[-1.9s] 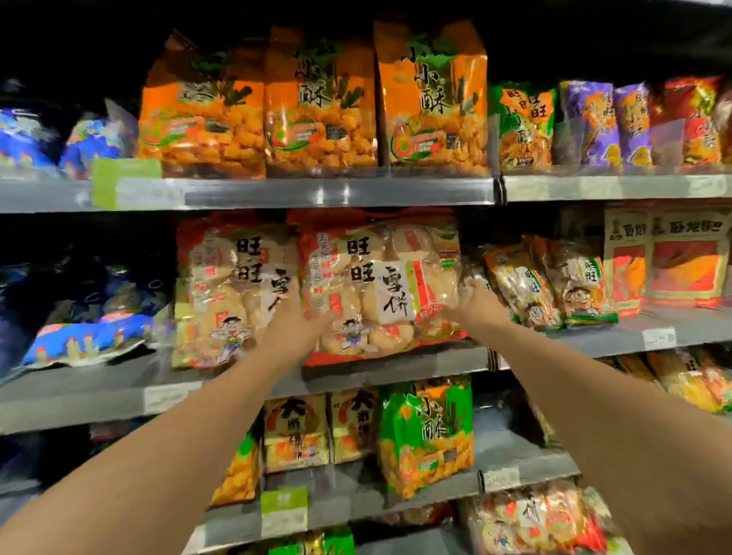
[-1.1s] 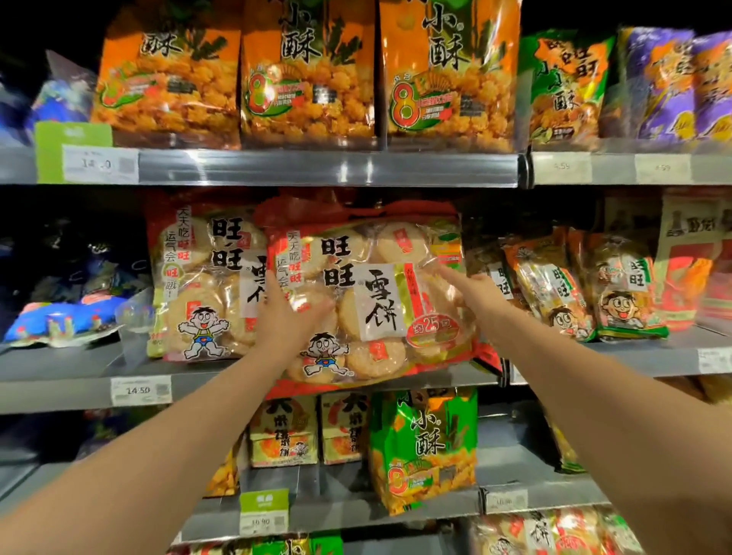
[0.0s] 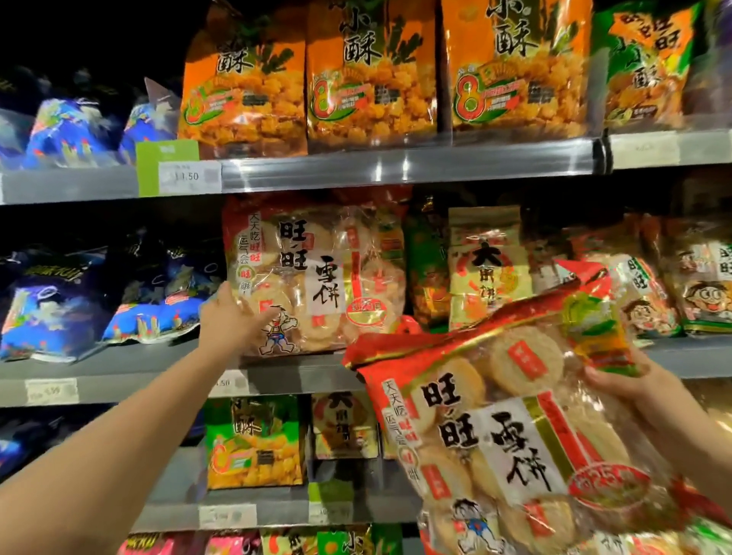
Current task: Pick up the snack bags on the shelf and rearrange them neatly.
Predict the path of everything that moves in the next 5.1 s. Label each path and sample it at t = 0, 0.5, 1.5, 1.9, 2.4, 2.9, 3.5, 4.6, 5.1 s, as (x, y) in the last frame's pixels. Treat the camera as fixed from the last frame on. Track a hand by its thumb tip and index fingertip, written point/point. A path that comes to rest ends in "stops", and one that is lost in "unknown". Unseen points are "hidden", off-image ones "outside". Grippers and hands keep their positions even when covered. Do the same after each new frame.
red snow rice cracker bag: (520, 435) (475, 406) (560, 461) (503, 512) outside outside outside (503, 547) (479, 527)
red snow rice cracker bag: (315, 275) (313, 273) (261, 309) (256, 418) outside outside outside outside outside
left hand: (279, 307)/(226, 285) (286, 299)/(236, 285) (246, 353)/(176, 327) (208, 494)/(135, 398) outside/(256, 543) outside outside outside outside
right hand: (600, 397)/(568, 350) (545, 360)/(535, 326) (652, 387)/(595, 341) (533, 401)/(537, 384) (555, 529)/(524, 467) outside outside (539, 536)/(545, 533) (520, 521)/(522, 514)

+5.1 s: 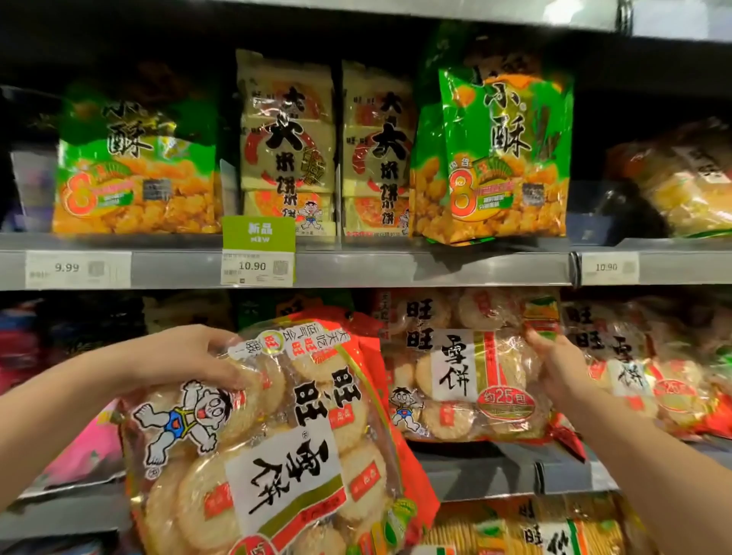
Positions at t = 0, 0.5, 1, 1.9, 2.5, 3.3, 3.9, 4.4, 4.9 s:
red snow rice cracker bag: (467, 366) (455, 374) (458, 372) (470, 343) hidden hidden hidden hidden hidden
red snow rice cracker bag: (274, 452) (287, 455) (305, 454) (350, 422) (440, 361) (451, 370) (449, 369) (444, 370) (453, 374)
left hand: (252, 400)/(259, 369) (270, 399)/(278, 366) (285, 392)/(285, 359) (282, 381)/(288, 339) (405, 352)/(369, 338) (423, 424)/(386, 348) (393, 391)/(386, 348) (430, 411)/(432, 342) (413, 377)/(410, 363)
right hand: (524, 333)/(524, 334) (512, 354)/(505, 361) (428, 419)/(464, 375) (431, 405)/(431, 361) (457, 404)/(477, 351) (462, 411)/(490, 359) (466, 415)/(486, 368) (455, 410)/(482, 355) (450, 380)/(446, 382)

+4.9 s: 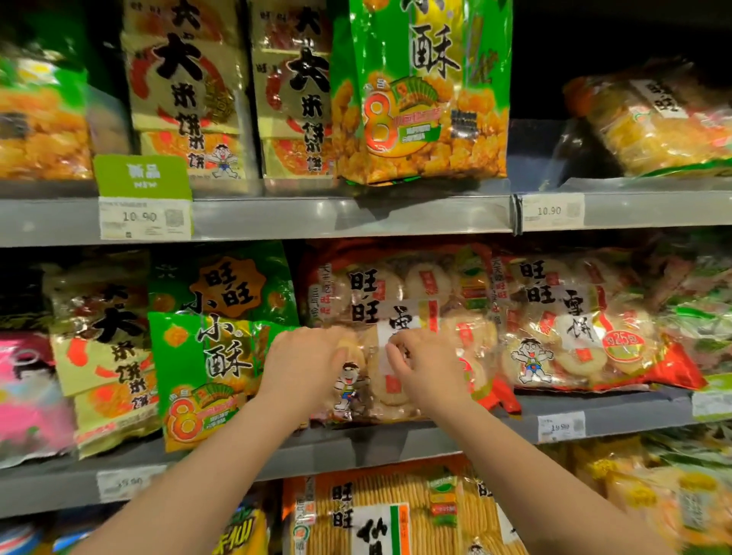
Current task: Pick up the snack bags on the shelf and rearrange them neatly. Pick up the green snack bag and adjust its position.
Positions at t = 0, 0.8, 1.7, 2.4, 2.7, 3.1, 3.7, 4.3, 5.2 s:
red snow rice cracker bag: (398, 334) (362, 332) stops
green snack bag: (223, 343) (214, 348) (193, 360) outside outside outside outside hidden outside
pale yellow rice cracker bag: (103, 352) (103, 352) (103, 352) (103, 352) (104, 369) (107, 357) (66, 316) hidden outside
left hand: (347, 338)/(347, 324) (203, 373)/(179, 356) (155, 369)/(118, 331) outside outside outside outside unknown
right hand: (389, 339)/(387, 343) (234, 315)/(256, 306) (286, 291)/(276, 297) (170, 366)/(231, 345) (133, 368)/(210, 341) (132, 355)/(184, 340) (113, 347)/(172, 332) outside outside

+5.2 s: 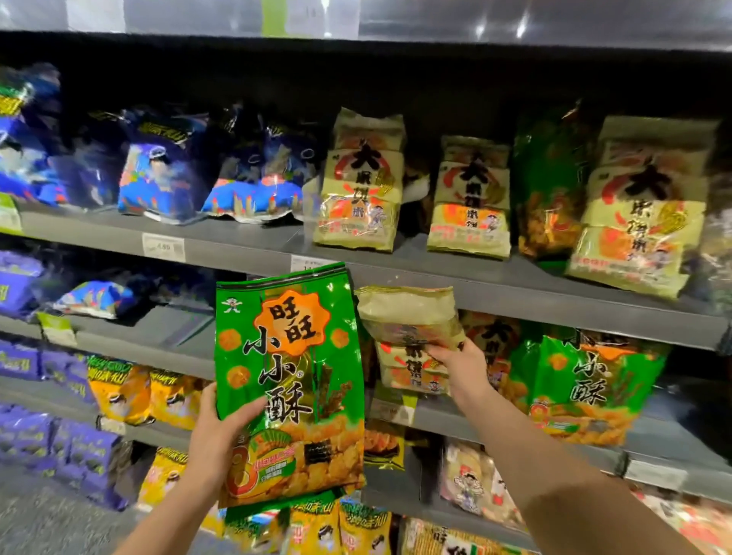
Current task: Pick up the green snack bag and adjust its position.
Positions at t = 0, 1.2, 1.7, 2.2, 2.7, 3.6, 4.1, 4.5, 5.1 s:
green snack bag: (291, 389) (275, 391) (280, 385) (284, 388) (282, 389) (280, 385) (301, 372) (392, 318) (532, 228)
pale yellow rice cracker bag: (409, 338) (399, 346) (411, 350) (411, 348) (419, 344) (417, 345) stops
left hand: (269, 407)/(246, 375) (260, 427)/(244, 384) (262, 422)/(244, 377) (269, 420)/(249, 384) (273, 420)/(246, 382) (268, 415)/(241, 378) (283, 408)/(262, 359) (363, 348)/(324, 305) (499, 249)/(448, 216)
right hand: (425, 352)/(432, 335) (436, 356)/(430, 338) (443, 358)/(444, 345) (422, 356)/(449, 349) (384, 383)/(383, 335) (386, 350)/(398, 311) (397, 341)/(392, 322) (495, 292)/(491, 264) (634, 231)/(715, 220)

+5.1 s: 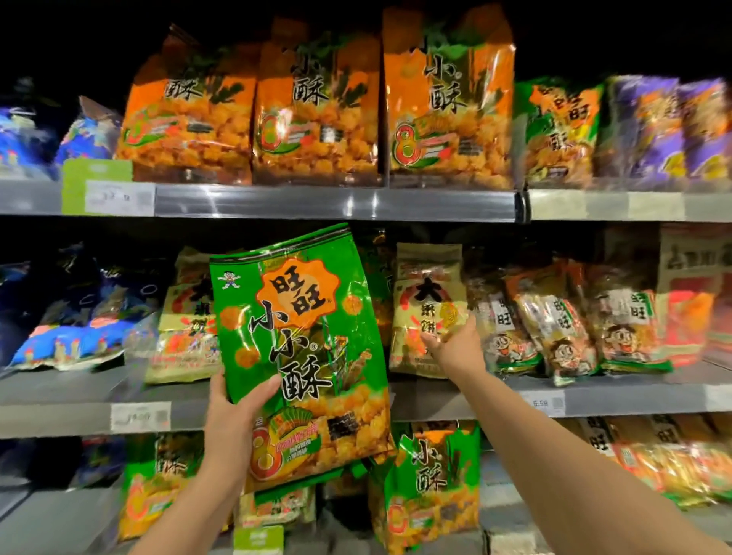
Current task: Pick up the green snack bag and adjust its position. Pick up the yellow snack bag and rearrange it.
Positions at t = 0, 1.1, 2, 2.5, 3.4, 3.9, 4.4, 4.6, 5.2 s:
green snack bag: (303, 358) (209, 366) (408, 310) (420, 310) (425, 305) stops
pale yellow rice cracker bag: (429, 309) (312, 313) (276, 323) (276, 323) (276, 323) (278, 325) (275, 321) (271, 309) (283, 361)
left hand: (287, 378)/(251, 350) (181, 394)/(161, 364) (390, 291)/(358, 281) (397, 361)/(369, 307) (390, 359)/(365, 327) (244, 343)/(227, 326) (233, 362)/(216, 339) (221, 358)/(219, 343) (237, 386)/(241, 387)
right hand: (421, 331)/(473, 314) (326, 346)/(333, 319) (409, 391)/(454, 300) (470, 361)/(468, 325) (424, 396)/(424, 380) (307, 358)/(320, 328) (258, 335)/(300, 335) (264, 323)/(291, 321) (289, 401)/(309, 377)

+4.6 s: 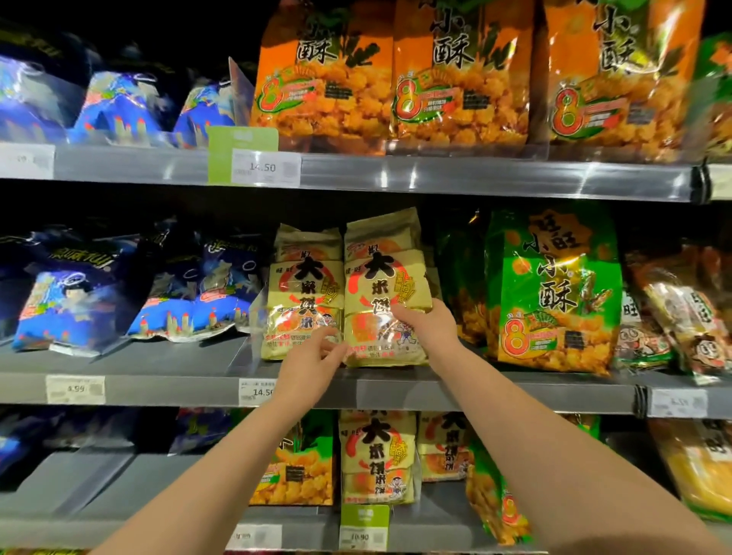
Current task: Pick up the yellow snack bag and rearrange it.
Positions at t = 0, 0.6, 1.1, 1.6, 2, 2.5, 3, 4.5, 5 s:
pale yellow rice cracker bag: (385, 289) (416, 344) (410, 444) (390, 447) (382, 459) (371, 458) (375, 458) (378, 470) (378, 470)
green snack bag: (509, 492) (509, 492) (509, 492) (509, 492) (509, 492) (509, 492) (509, 492) (509, 492) (542, 470)
left hand: (347, 338)/(337, 323) (376, 368)/(377, 369) (376, 468)/(360, 433) (374, 524)/(369, 504) (366, 523)/(374, 514) (366, 500)/(365, 474) (368, 473)/(355, 426) (483, 471)/(479, 471) (505, 452)/(498, 462)
right hand: (385, 304)/(403, 302) (430, 386)/(444, 362) (404, 486)/(421, 458) (400, 486)/(412, 451) (393, 492)/(405, 462) (391, 473)/(424, 442) (383, 472)/(384, 433) (488, 463)/(482, 473) (558, 465)/(584, 440)

